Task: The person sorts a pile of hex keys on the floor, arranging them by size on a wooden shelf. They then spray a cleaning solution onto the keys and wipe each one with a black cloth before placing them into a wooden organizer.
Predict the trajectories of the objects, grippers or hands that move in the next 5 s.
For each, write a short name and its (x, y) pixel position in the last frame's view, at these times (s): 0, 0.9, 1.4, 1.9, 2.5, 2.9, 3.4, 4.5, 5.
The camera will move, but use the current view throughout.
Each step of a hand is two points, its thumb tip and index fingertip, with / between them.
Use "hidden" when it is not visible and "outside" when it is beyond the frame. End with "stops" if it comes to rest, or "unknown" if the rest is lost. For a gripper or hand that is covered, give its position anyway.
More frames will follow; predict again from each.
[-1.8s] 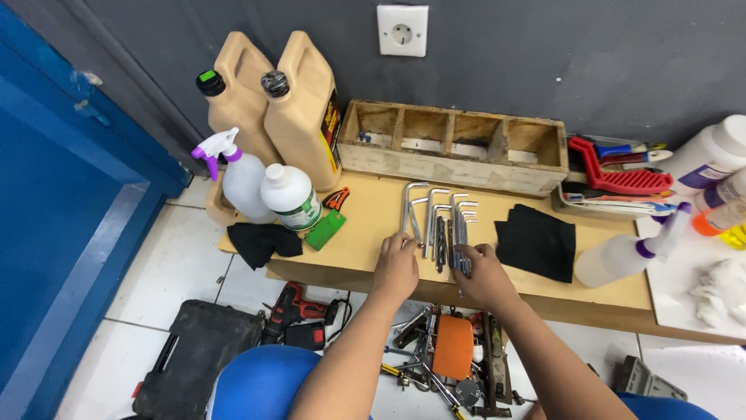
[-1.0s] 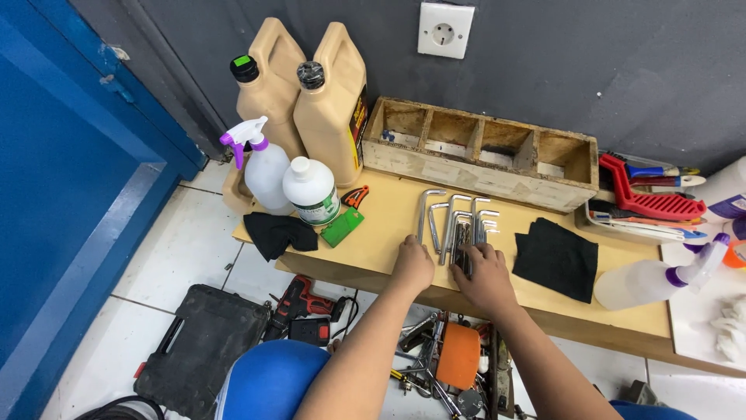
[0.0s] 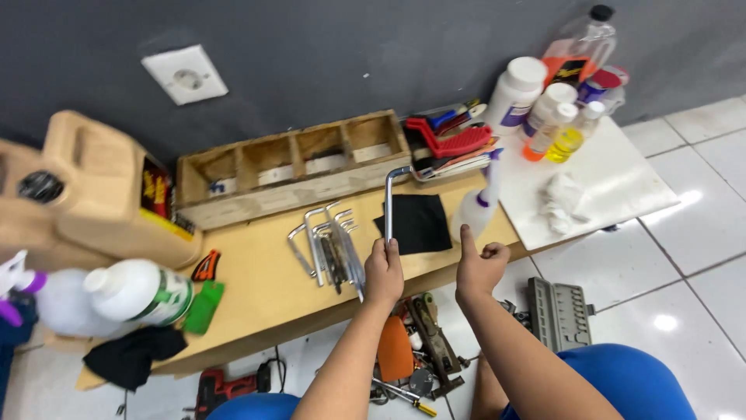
large chrome L-shaped hex key: (388, 222) (393, 193) (293, 218) (263, 242) (253, 245) (262, 243) (265, 240) (211, 234) (256, 253)
translucent spray bottle with purple collar: (478, 210) (448, 229) (372, 287) (350, 303) (342, 312) (335, 309) (328, 298) (351, 303) (346, 302)
left hand: (391, 240)/(396, 250) (399, 215)/(407, 220) (308, 231)/(304, 218) (249, 238)/(268, 226) (232, 236)/(248, 225) (244, 235)/(259, 223) (249, 233)/(263, 220) (188, 233)/(192, 214) (240, 232)/(245, 220)
right hand: (466, 229)/(487, 249) (426, 195)/(432, 188) (318, 255)/(324, 255) (283, 286)/(292, 282) (274, 295)/(282, 293) (271, 287)/(279, 290) (266, 269)/(275, 272) (288, 291)/(292, 287) (287, 280)/(289, 280)

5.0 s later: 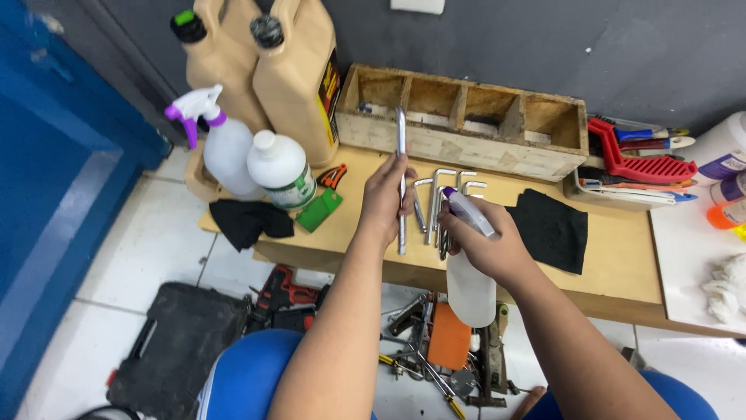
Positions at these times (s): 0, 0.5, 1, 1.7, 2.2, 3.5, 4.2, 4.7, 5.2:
large chrome L-shaped hex key: (402, 181) (423, 196) (414, 213) (503, 228) (557, 251) (498, 246) (482, 245) (478, 231) (485, 229)
translucent spray bottle with purple collar: (470, 271) (468, 268) (465, 273) (572, 246) (677, 269) (670, 264) stops
black wiping cloth: (549, 230) (549, 230) (549, 230) (549, 230) (549, 230) (564, 231) (534, 209) (528, 206) (568, 205)
left hand: (402, 154)/(406, 145) (436, 183)/(436, 194) (422, 177)/(424, 208) (524, 193)/(530, 202) (579, 218)/(584, 215) (506, 211)/(511, 230) (514, 215)/(509, 238) (500, 198)/(489, 230) (505, 192)/(497, 227)
right hand: (443, 221)/(440, 221) (458, 211)/(453, 213) (443, 218)/(443, 213) (596, 192)/(596, 196) (704, 224)/(714, 229) (554, 259)/(553, 250) (539, 186)/(545, 176) (527, 187)/(531, 177) (551, 186)/(533, 193)

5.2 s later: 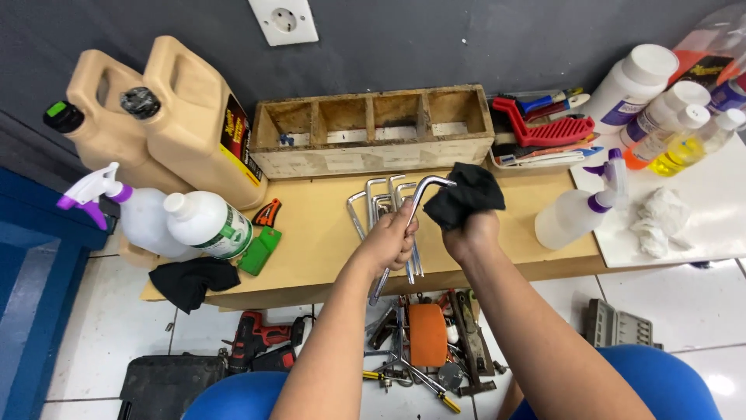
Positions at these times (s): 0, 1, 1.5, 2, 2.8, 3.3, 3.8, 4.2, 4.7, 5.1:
large chrome L-shaped hex key: (400, 237) (406, 245) (402, 245) (404, 237) (414, 234) (407, 231) (364, 201) (392, 190) (415, 192) (416, 202)
black wiping cloth: (465, 195) (430, 190) (417, 196) (392, 215) (381, 242) (369, 234) (440, 180) (390, 215) (405, 224) (423, 202)
left hand: (408, 198)/(410, 231) (414, 221)/(424, 220) (405, 229)/(413, 258) (398, 247)/(413, 271) (370, 220)/(364, 247) (345, 215)/(353, 244) (302, 218)/(309, 242) (332, 220)/(344, 237) (367, 229)/(394, 233) (375, 229)/(377, 265)
right hand: (448, 180)/(436, 191) (440, 168)/(427, 180) (431, 162)/(415, 178) (388, 193)/(389, 198) (377, 256)/(405, 241) (377, 248)/(381, 230) (444, 191)/(452, 181) (429, 184)/(387, 179) (402, 188)/(389, 211) (415, 172)/(411, 186)

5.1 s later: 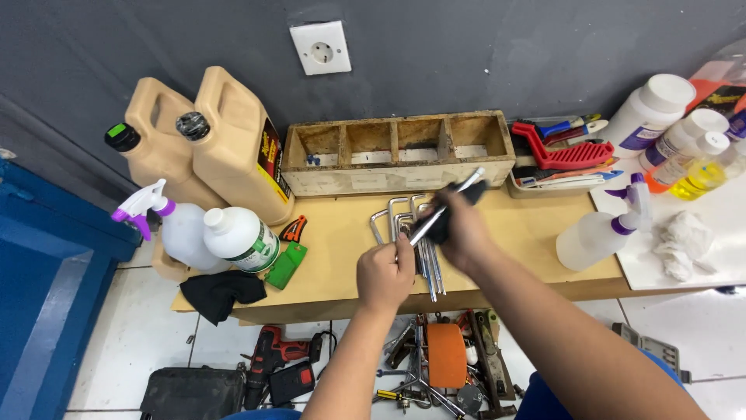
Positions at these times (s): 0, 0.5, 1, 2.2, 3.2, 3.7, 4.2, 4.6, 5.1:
large chrome L-shaped hex key: (441, 211) (457, 220) (435, 214) (409, 222) (416, 243) (437, 233) (427, 240) (423, 217) (428, 202)
black wiping cloth: (449, 210) (489, 182) (396, 238) (443, 217) (419, 243) (460, 211) (452, 206) (434, 213) (426, 222)
left hand: (402, 235)/(403, 269) (425, 255)/(413, 286) (379, 241)/(394, 265) (353, 217)/(363, 248) (387, 216)/(399, 247) (438, 248)/(427, 262) (413, 249)/(389, 260) (413, 236)/(412, 258) (415, 222)/(427, 254)
right hand: (439, 184)/(435, 197) (525, 145)/(494, 166) (394, 254)/(378, 221) (455, 231)/(451, 206) (398, 243)/(414, 257) (468, 171)/(451, 188) (451, 218)/(454, 215) (443, 186)/(420, 188) (411, 203)/(403, 215)

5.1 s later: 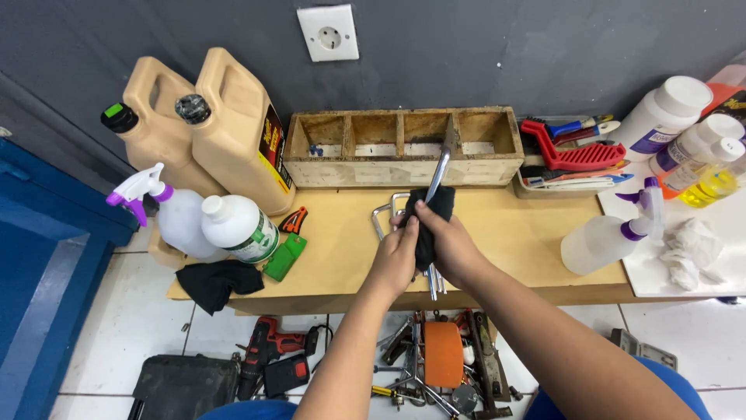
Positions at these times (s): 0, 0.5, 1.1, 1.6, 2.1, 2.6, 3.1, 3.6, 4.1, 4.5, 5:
large chrome L-shaped hex key: (429, 201) (417, 216) (401, 215) (374, 224) (412, 234) (431, 235) (436, 239) (450, 231) (442, 232) (410, 252) (399, 255)
black wiping cloth: (427, 222) (416, 224) (388, 209) (364, 219) (416, 240) (426, 248) (414, 266) (429, 257) (424, 254) (412, 248) (403, 241)
left hand: (414, 221)/(426, 255) (419, 225)/(424, 236) (347, 214)/(375, 220) (354, 219)/(372, 221) (412, 237)/(415, 231) (423, 246)/(419, 250) (418, 243)/(429, 268) (427, 252)/(422, 256) (423, 247)/(425, 263) (416, 235)/(422, 254) (400, 227)/(418, 244)
right hand: (411, 201)/(403, 213) (417, 207)/(412, 208) (411, 220)/(409, 217) (382, 247)/(390, 223) (411, 198)/(403, 216) (457, 181)/(449, 202) (492, 166)/(484, 186) (513, 160)/(501, 176) (490, 167)/(480, 173) (435, 190)/(425, 199) (411, 205)/(410, 212)

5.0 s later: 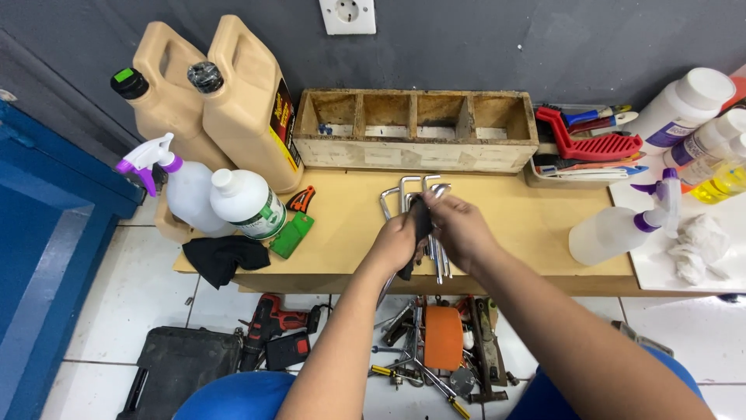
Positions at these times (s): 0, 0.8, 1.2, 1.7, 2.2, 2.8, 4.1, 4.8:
large chrome L-shaped hex key: (411, 241) (400, 236) (421, 241) (408, 232) (395, 233) (459, 224) (404, 186) (341, 97)
black wiping cloth: (416, 228) (366, 213) (374, 230) (385, 219) (407, 197) (440, 240) (391, 225) (384, 245)
left hand: (414, 213)/(430, 232) (341, 192)/(364, 193) (370, 201)/(374, 214) (377, 195)/(403, 197) (415, 193)/(415, 195) (445, 242)/(431, 255) (395, 229)/(381, 196) (384, 250)/(378, 235)
right hand: (428, 192)/(425, 199) (414, 253)/(409, 243) (455, 247)/(449, 235) (415, 245)/(415, 260) (438, 216)/(438, 194) (499, 161)/(485, 170) (397, 171)/(408, 169) (333, 70)/(344, 69)

